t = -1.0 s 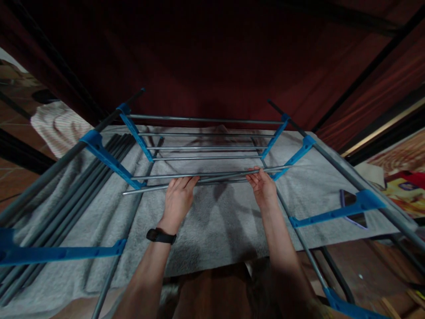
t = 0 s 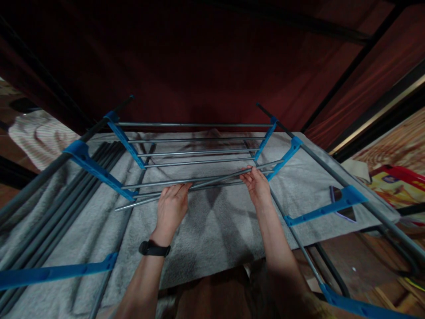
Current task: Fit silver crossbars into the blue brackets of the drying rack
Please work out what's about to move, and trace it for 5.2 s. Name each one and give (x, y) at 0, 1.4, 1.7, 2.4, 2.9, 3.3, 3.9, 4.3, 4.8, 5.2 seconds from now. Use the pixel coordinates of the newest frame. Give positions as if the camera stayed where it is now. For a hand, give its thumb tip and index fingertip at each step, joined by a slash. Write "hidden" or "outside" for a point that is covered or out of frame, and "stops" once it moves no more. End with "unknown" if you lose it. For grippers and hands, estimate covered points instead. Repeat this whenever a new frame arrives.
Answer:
silver metal crossbar: (210, 182) (208, 180) (204, 180) (199, 182) (199, 178) (197, 175) (196, 175) (195, 171) stops
left hand: (186, 193)/(192, 184) (185, 192)/(193, 181) (185, 191)/(193, 180) (185, 191)/(192, 181) (169, 192)/(176, 177) (158, 188)/(162, 180) (150, 187)/(154, 184) (133, 180)/(133, 179) (133, 173)/(133, 176) (120, 183)/(115, 186)
right hand: (253, 166)/(250, 168) (240, 169)/(237, 171) (230, 173)/(229, 174) (216, 174)/(219, 175) (218, 170)/(220, 171) (217, 169)/(220, 170) stops

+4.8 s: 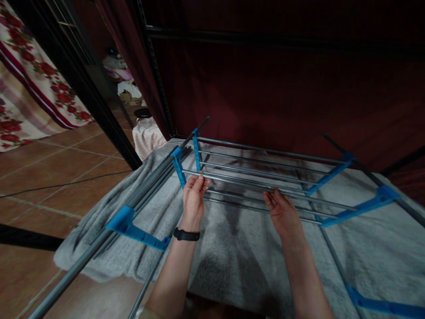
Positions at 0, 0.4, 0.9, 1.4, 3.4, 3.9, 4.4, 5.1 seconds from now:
silver metal crossbar: (252, 186) (252, 187) (252, 188) (252, 188) (264, 189) stops
left hand: (204, 177)/(202, 179) (191, 181)/(187, 183) (186, 181)/(181, 171) (184, 180)/(181, 171) unknown
right hand: (275, 193)/(276, 193) (272, 194)/(275, 193) (272, 195)/(274, 193) (272, 195)/(274, 194) (275, 192)/(276, 193) (276, 192)/(277, 194) (276, 192)/(277, 194) (322, 205)/(323, 205)

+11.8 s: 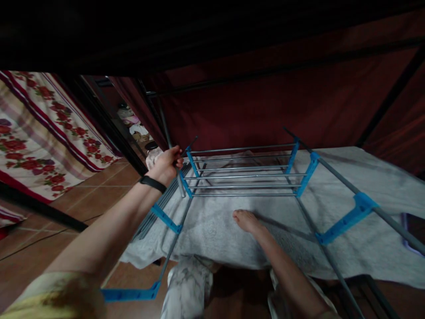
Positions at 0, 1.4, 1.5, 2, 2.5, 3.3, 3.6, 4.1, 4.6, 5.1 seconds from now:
silver metal crossbar: hidden (260, 147) (268, 151) (274, 175) (262, 188) (252, 196) (246, 198) (242, 203) stops
right hand: (236, 218)/(234, 220) (232, 200)/(229, 198) (233, 199)/(231, 197) (240, 196)/(237, 193) (248, 191)/(246, 189) (244, 195)/(245, 194) (254, 195)/(254, 195) (266, 202)/(266, 201) (283, 197)/(284, 196) (292, 197)/(293, 196)

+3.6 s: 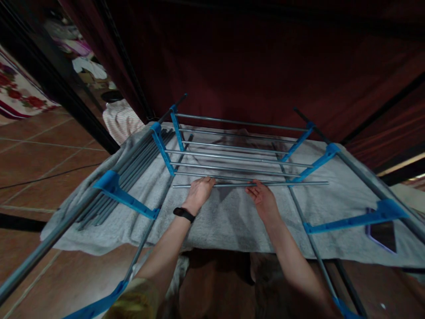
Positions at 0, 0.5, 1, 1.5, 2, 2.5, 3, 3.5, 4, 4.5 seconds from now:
silver metal crossbar: (245, 185) (238, 189) stops
left hand: (210, 186)/(214, 186) (219, 190)/(222, 189) (215, 188)/(216, 185) (213, 189)/(213, 187) (210, 190)/(212, 187) stops
right hand: (256, 183)/(255, 183) (265, 190)/(265, 190) (282, 187)/(284, 186) (290, 188)/(292, 187) (297, 189)/(298, 189) (297, 189)/(298, 189) (297, 189)/(298, 189) (297, 190)/(298, 189) (297, 190)/(298, 191) (292, 191)/(294, 189)

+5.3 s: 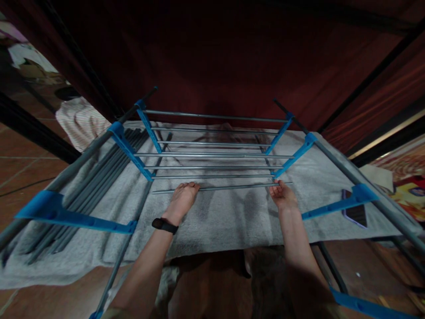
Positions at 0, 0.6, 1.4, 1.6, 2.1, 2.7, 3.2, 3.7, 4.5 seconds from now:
silver metal crossbar: (223, 188) (224, 187) (226, 185) (222, 185) (219, 184) (216, 185) stops
left hand: (192, 193)/(199, 193) (179, 191)/(184, 191) unknown
right hand: (279, 183)/(280, 182) (280, 182)/(281, 183) (280, 182)/(281, 182) (279, 182)/(279, 181) (274, 180)/(276, 180) (272, 180)/(274, 180) (271, 180)/(273, 180) (279, 182)/(277, 180) (283, 184)/(281, 180)

